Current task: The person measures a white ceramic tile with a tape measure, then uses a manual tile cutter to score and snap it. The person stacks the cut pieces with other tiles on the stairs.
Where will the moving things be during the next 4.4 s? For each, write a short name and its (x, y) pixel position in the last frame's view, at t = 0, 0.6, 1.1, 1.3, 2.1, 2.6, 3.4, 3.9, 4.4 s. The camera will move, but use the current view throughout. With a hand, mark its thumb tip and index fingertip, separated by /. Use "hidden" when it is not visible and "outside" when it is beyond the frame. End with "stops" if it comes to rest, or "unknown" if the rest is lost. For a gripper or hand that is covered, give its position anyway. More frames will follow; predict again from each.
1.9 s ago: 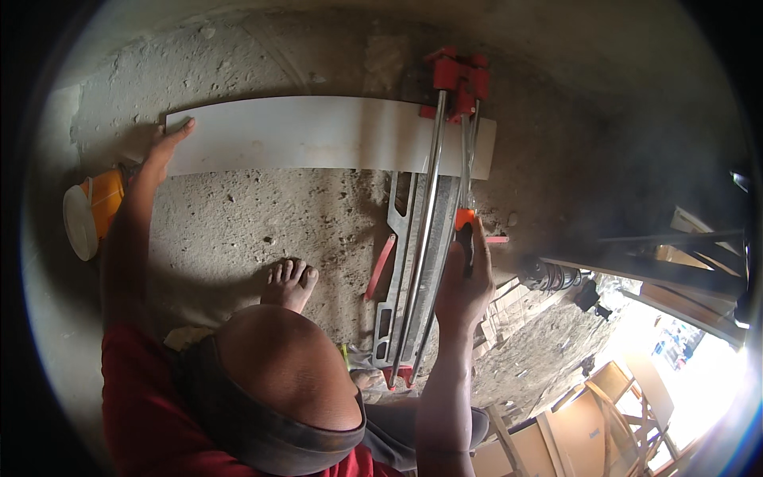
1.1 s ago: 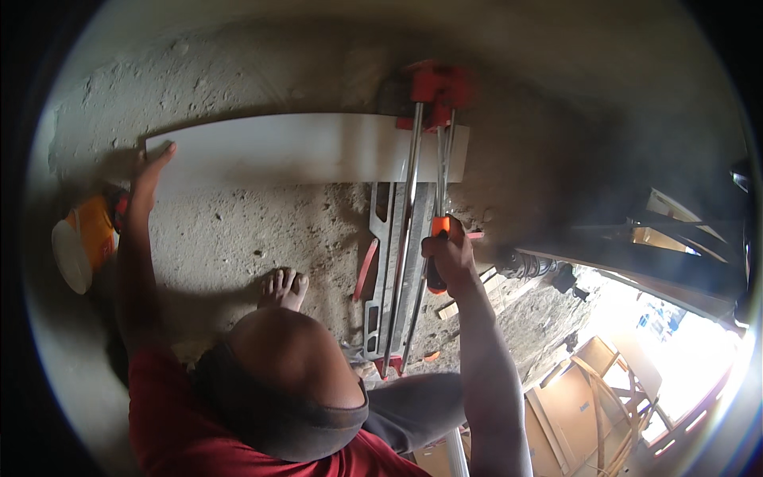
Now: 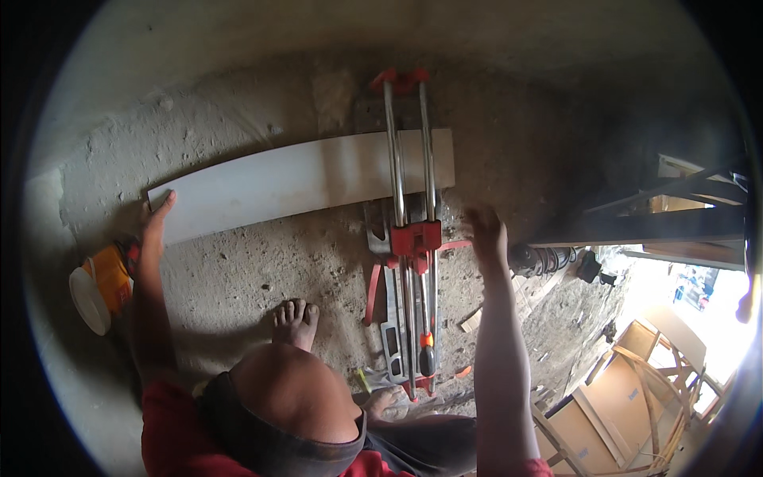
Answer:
long white ceramic tile: (296, 179) (281, 183) (270, 192) (269, 195) (456, 264) (517, 446) (585, 435) (589, 460) outside
small square tile offcut: hidden (462, 164) (485, 145) (485, 145) (485, 145) (485, 145) hidden hidden hidden
left hand: (172, 195)/(159, 198) (161, 189)/(157, 202) (138, 201)/(142, 207) (133, 210)/(140, 216) (200, 173)/(220, 173) (421, 235)/(424, 215) (573, 288)/(591, 260) (663, 390)/(669, 377) (648, 454)/(649, 446)
right hand: (469, 215)/(464, 214) (479, 184)/(475, 181) (480, 212)/(480, 206) (334, 234)/(333, 230) (453, 302)/(452, 279) outside (582, 430)/(578, 430) (594, 463)/(586, 463) outside

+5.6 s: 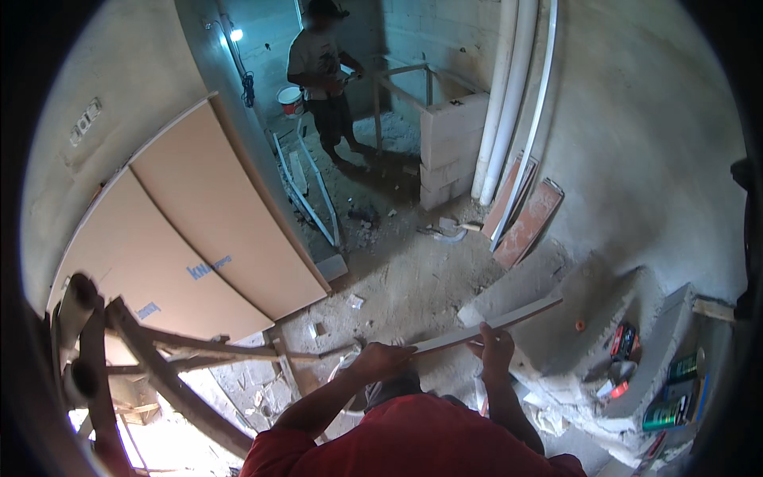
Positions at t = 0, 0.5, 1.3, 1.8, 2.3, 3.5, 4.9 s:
long white ceramic tile: (477, 330) (436, 201) (403, 102) (401, 87) (400, 79) (407, 86) (408, 85)
left hand: (406, 364)/(414, 350) (386, 224)/(392, 218) (379, 116)/(380, 118) (359, 95)/(360, 99) (368, 92)/(369, 97) (378, 93)/(376, 99) (376, 99)/(374, 107)
right hand: (485, 324)/(485, 330) (458, 209)/(459, 219) (414, 109)/(409, 112) (415, 91)/(412, 93) (416, 77)/(415, 83) stops

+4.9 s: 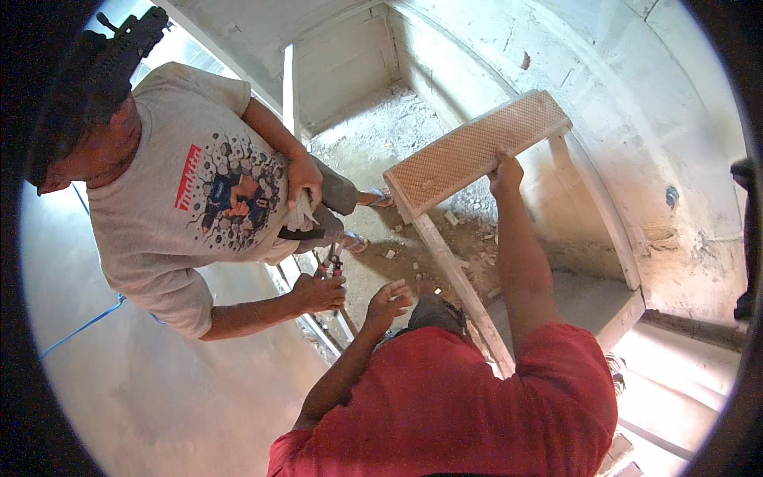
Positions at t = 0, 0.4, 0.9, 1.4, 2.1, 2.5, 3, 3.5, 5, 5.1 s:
long white ceramic tile: (477, 153) (479, 153) (473, 218) (486, 356) (485, 452) (510, 456) (542, 369) (549, 341) (557, 333) (557, 333)
left hand: (408, 296)/(402, 283) (402, 289)/(400, 278) (350, 285)/(377, 269) (360, 332)/(401, 312) (489, 475)/(494, 467) (515, 464)/(519, 454) (538, 376)/(543, 368) (556, 332)/(559, 324) (528, 388)/(524, 382) (535, 413)/(532, 408)
right hand: (500, 149)/(497, 152) (490, 157)/(488, 154) (489, 232)/(485, 227) (484, 394)/(495, 376) (475, 464)/(479, 454) (475, 474)/(472, 468) outside outside (490, 472)/(488, 472) (507, 460)/(505, 461)

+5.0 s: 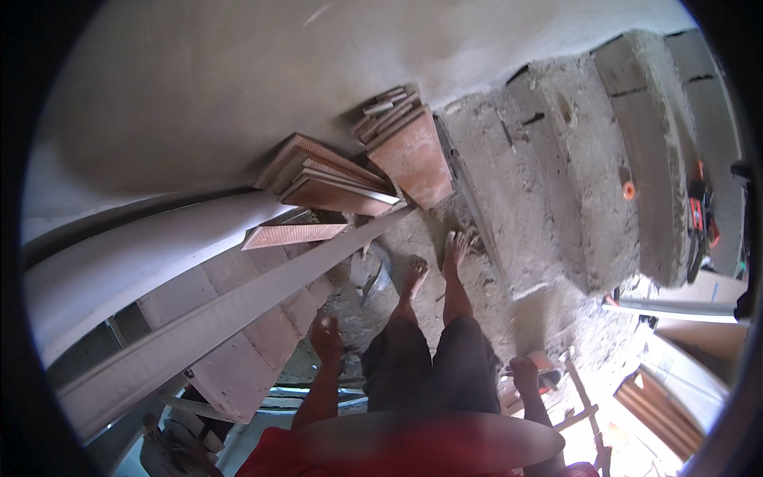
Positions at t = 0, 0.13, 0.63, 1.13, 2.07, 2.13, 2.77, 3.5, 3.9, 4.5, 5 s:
white tile with dusty terracotta back: (414, 161) (414, 161) (414, 161) (425, 148) (473, 240) (474, 244) (463, 269) (447, 309) (455, 304) (432, 280) (432, 280)
left hand: (335, 317)/(328, 317) (378, 318)/(372, 316) (380, 155)/(364, 157) (387, 151)/(372, 160) (455, 267)/(462, 266) (459, 264)/(467, 268) (464, 289)/(466, 287) (465, 328)/(456, 319) (474, 325)/(467, 322) (330, 249)/(327, 251) (366, 264)/(367, 264)
right hand: (512, 361)/(511, 362) (514, 322)/(517, 324) (439, 109)/(443, 113) (444, 106)/(438, 118) (495, 233)/(491, 238) (496, 239)/(494, 245) (483, 279)/(492, 281) (473, 313)/(482, 303) (484, 312)/(493, 291) (457, 275)/(465, 258) (389, 107)/(417, 93)

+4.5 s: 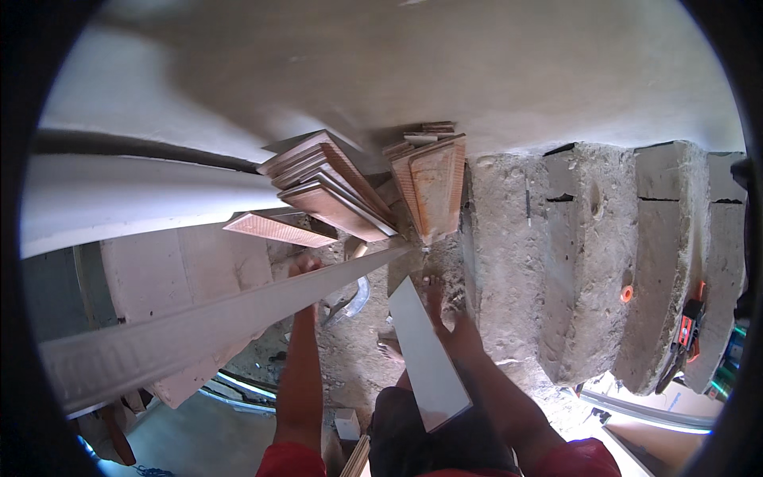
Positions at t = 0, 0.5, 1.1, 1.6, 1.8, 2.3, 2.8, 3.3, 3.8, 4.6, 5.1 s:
shorter white tile: hidden hidden hidden (452, 228) (451, 223) (476, 268) (485, 336) (483, 333) (489, 354) (357, 357) (376, 335)
white tile with orange-stained back: (434, 188) (431, 192) (444, 192) (459, 225) (459, 221) (466, 240) (467, 258) (460, 264) (458, 305) (447, 246) (437, 202)
left hand: (314, 263)/(310, 263) (347, 291)/(347, 291) (458, 202)/(410, 195) (476, 239)/(437, 233) (453, 234)/(411, 226) (460, 252)/(448, 248) (471, 294)/(471, 279) (467, 299)/(465, 293) (455, 366)/(457, 342) (362, 397)/(359, 378) (382, 374)/(379, 359)
right hand: (435, 331)/(448, 317) (431, 140)/(463, 135) (443, 159)/(465, 160) (466, 211)/(486, 203) (465, 211)/(486, 198) (479, 274)/(500, 254) (487, 339)/(493, 317) (491, 338)/(493, 317) (498, 344)/(499, 326) (472, 227)/(469, 231) (446, 140)/(440, 170)

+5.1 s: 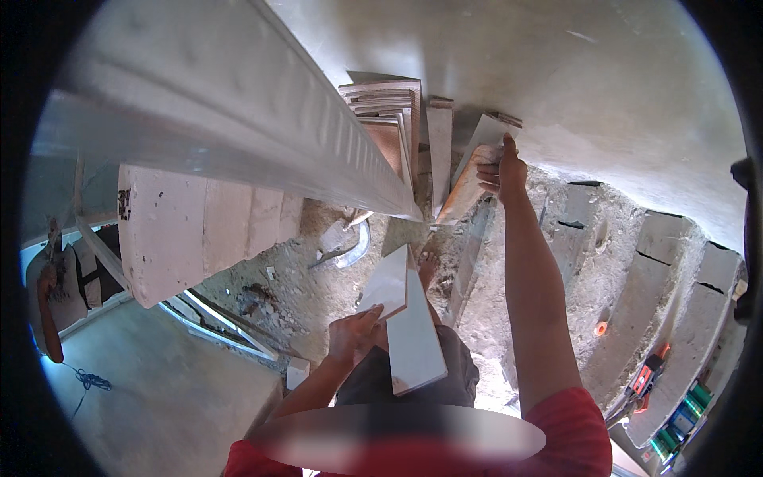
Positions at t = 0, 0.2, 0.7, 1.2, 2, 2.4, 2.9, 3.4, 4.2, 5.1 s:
white tile with dusty terracotta back: (414, 334) (414, 334) (414, 334) (419, 359) hidden hidden hidden (393, 331) (368, 330) (354, 338)
shorter white tile: (386, 284) (391, 287) (407, 307) (402, 302) (400, 290) (395, 283) (381, 287) (383, 285) (382, 299) (370, 310)
left hand: (379, 323)/(382, 307) (390, 329)/(390, 310) (431, 367)/(420, 342) (413, 351)/(398, 347) (381, 305)/(375, 309) (363, 293)/(354, 295) (346, 286)/(337, 286) (388, 316)/(396, 316) (388, 335)/(397, 341) (371, 345)/(378, 352)
right hand: (507, 134)/(489, 157) (511, 129)/(493, 153) (473, 213)/(487, 219) (433, 335)/(437, 322) (390, 280)/(398, 272) (376, 275)/(385, 267) (348, 263)/(359, 256) (412, 301)/(424, 297) (409, 321)/(423, 313) (397, 332)/(416, 333)

